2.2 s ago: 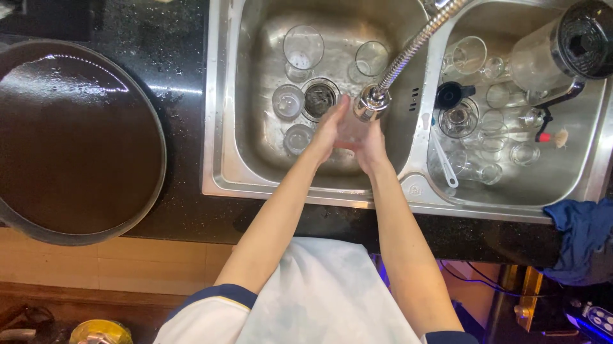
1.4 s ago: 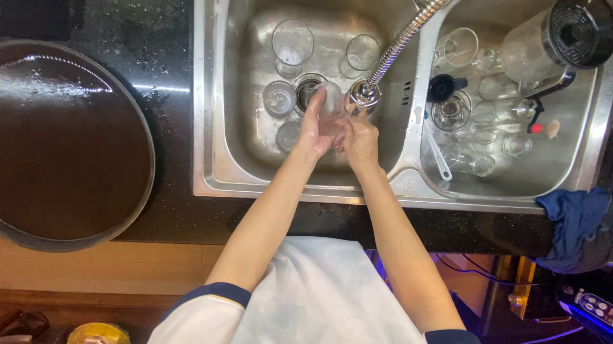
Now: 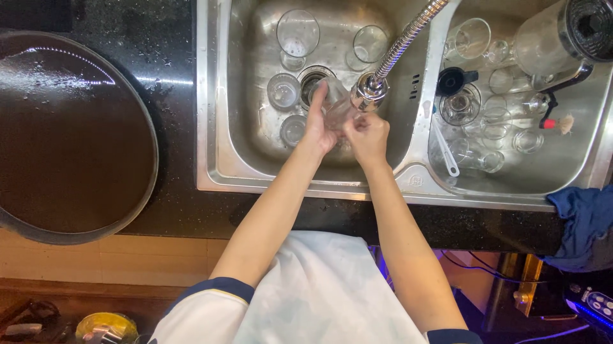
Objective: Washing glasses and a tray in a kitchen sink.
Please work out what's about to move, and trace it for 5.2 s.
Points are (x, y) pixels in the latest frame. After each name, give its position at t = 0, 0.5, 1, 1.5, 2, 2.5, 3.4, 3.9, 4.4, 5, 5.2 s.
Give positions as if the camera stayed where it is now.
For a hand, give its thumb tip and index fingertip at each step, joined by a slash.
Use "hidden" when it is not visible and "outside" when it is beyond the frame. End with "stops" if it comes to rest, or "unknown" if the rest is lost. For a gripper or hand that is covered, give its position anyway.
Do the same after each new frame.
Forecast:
clear faceted glass tumbler: (336, 104) (359, 113) (362, 113) (357, 119) (354, 117) (346, 116) (347, 109) (349, 107) (349, 107) (348, 117) (345, 112)
left hand: (321, 83)/(343, 95) (377, 107)/(361, 118) (350, 95)/(342, 83) (353, 109)/(355, 112) (335, 101)/(340, 98) (335, 90)/(355, 102) (331, 90)/(338, 94) (334, 85)/(363, 103) (335, 86)/(348, 86) (347, 95)/(348, 95) (332, 88)/(339, 93)
right hand: (349, 116)/(350, 120) (382, 95)/(364, 95) (387, 95)/(374, 97) (380, 98)/(368, 103) (376, 96)/(364, 103) (344, 108)/(358, 89) (355, 107)/(352, 103) (373, 94)/(351, 101) (362, 107)/(355, 98) (369, 110)/(365, 104) (364, 106)/(362, 99)

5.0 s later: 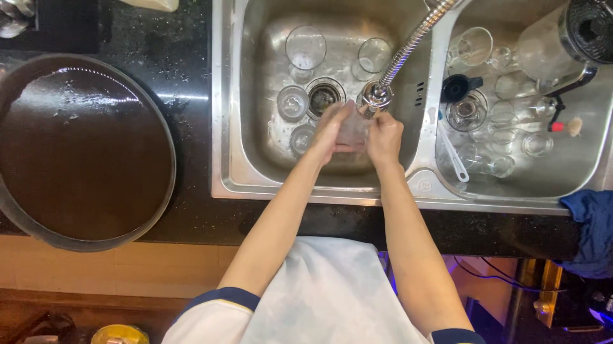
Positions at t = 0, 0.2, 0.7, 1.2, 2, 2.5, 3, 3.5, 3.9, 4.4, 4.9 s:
clear faceted glass tumbler: (352, 126) (349, 121) (354, 111) (349, 117) (358, 124) (355, 124) (358, 125) (354, 123) (356, 122) (356, 118) (350, 123)
left hand: (350, 105)/(352, 105) (335, 99)/(343, 104) (337, 95)/(337, 92) (329, 95)/(336, 96) (344, 111)/(342, 109) (356, 114)/(345, 121) (359, 117)/(349, 119) (354, 108)/(349, 110) (352, 108)/(347, 109) (357, 119)/(339, 113) (340, 127)/(345, 120)
right hand: (373, 119)/(368, 114) (368, 115)/(366, 108) (373, 114)/(366, 115) (371, 119)/(367, 121) (375, 109)/(367, 103) (349, 140)/(371, 113) (347, 141)/(373, 108) (342, 141)/(373, 108) (343, 140)/(368, 108) (348, 128)/(378, 108) (343, 140)/(364, 111)

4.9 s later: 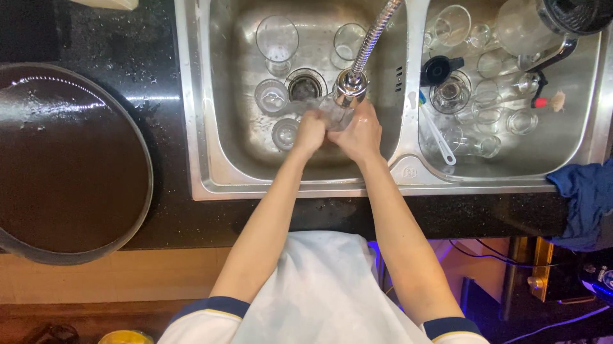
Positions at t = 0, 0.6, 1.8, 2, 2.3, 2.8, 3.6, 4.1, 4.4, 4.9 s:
clear faceted glass tumbler: (335, 113) (336, 116) (331, 109) (328, 105) (328, 102) (332, 107) (348, 116) (345, 110) (337, 108) (336, 105)
left hand: (326, 118)/(330, 110) (323, 108)/(327, 100) (322, 92)/(327, 94) (311, 86)/(339, 105) (305, 88)/(335, 106) (313, 90)/(338, 108) (336, 115)/(338, 103) (336, 97)/(325, 85) (319, 88)/(334, 97) (335, 99)/(329, 92)
right hand: (328, 131)/(347, 100) (321, 137)/(340, 107) (341, 114)/(352, 89) (340, 104)/(342, 85) (344, 99)/(343, 88) (341, 103)/(346, 92) (372, 90)/(359, 92) (365, 93)/(349, 92) (349, 98)/(341, 93) (351, 105)/(349, 97)

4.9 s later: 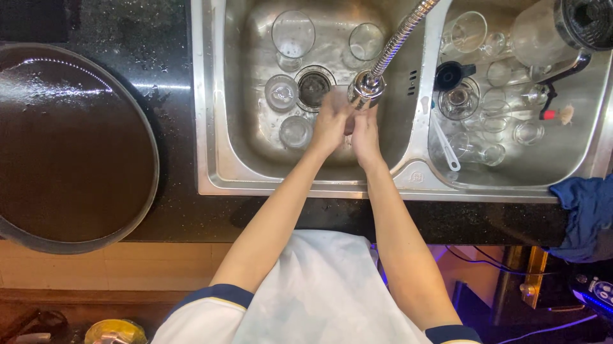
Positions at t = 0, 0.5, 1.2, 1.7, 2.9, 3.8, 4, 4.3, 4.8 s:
clear faceted glass tumbler: (345, 105) (351, 109) (346, 114) (343, 103) (354, 116) (353, 114) (353, 106) (345, 102) (355, 113)
left hand: (346, 100)/(338, 91) (332, 91)/(340, 91) (328, 88)/(342, 101) (328, 90)/(332, 83) (354, 123)/(353, 94) (353, 131)/(349, 94) (358, 119)/(349, 86) (334, 85)/(339, 77) (344, 95)/(349, 85)
right hand: (361, 107)/(358, 98) (372, 106)/(367, 87) (360, 113)/(351, 107) (359, 107)/(354, 105) (377, 107)/(372, 113) (378, 106)/(376, 115) (385, 102)/(380, 111) (353, 110)/(354, 108) (376, 105)/(366, 99)

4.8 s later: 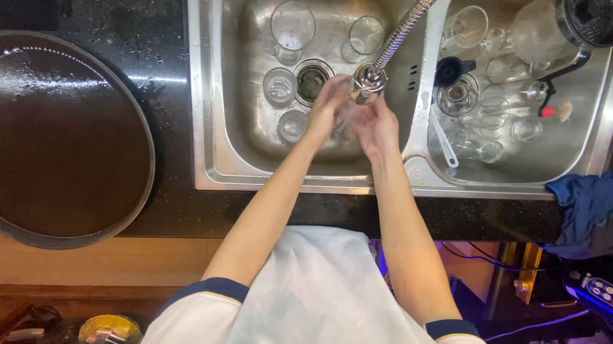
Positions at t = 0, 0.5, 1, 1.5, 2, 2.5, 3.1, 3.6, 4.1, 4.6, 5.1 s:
clear faceted glass tumbler: (354, 107) (353, 98) (357, 102) (351, 105) (346, 106) (350, 107) (349, 121) (325, 137) (5, 167) (10, 149) (31, 123)
small clear glass tumbler: (293, 126) (293, 126) (293, 126) (293, 126) (293, 126) (293, 126) (293, 126) (293, 126) (293, 126) (293, 126) (321, 123)
left hand: (343, 89)/(348, 79) (362, 96)/(339, 74) (363, 93)/(349, 99) (324, 104)/(334, 101) (325, 112)/(327, 94) (323, 120)/(322, 97) (347, 123)/(349, 103) (337, 151)/(329, 107) (142, 144)/(58, 136) (109, 125)/(23, 116) (230, 121)/(222, 109)
right hand: (375, 99)/(365, 93) (372, 101)/(360, 96) (382, 99)/(371, 106) (333, 104)/(352, 91) (366, 82)/(341, 89) (345, 115)/(368, 88) (370, 99)/(352, 99) (360, 108)/(326, 111) (124, 84)/(104, 123) (126, 99)/(96, 120) (283, 96)/(284, 95)

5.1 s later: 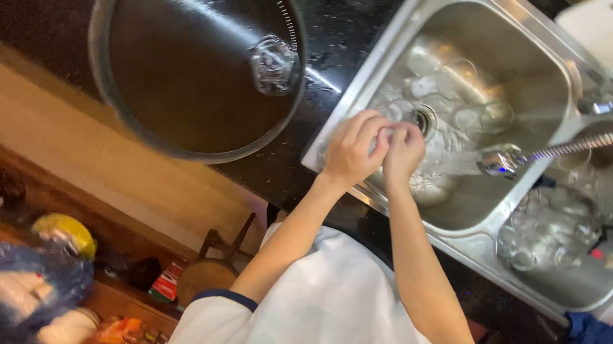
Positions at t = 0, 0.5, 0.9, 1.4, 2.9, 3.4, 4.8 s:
small clear glass tumbler: (396, 160) (415, 167) (433, 163) (419, 166) (409, 144) (409, 146) (422, 160)
left hand: (376, 132)/(378, 121) (403, 176)/(409, 154) (422, 176)/(431, 139) (422, 159)/(415, 145) (404, 119)/(416, 132) (409, 123)/(414, 134) (422, 146)/(421, 129)
right hand: (395, 128)/(389, 127) (430, 172)/(423, 176) (438, 169)/(428, 170) (443, 159)/(426, 155) (427, 159)/(428, 141) (427, 160)/(429, 144) (453, 155)/(435, 148)

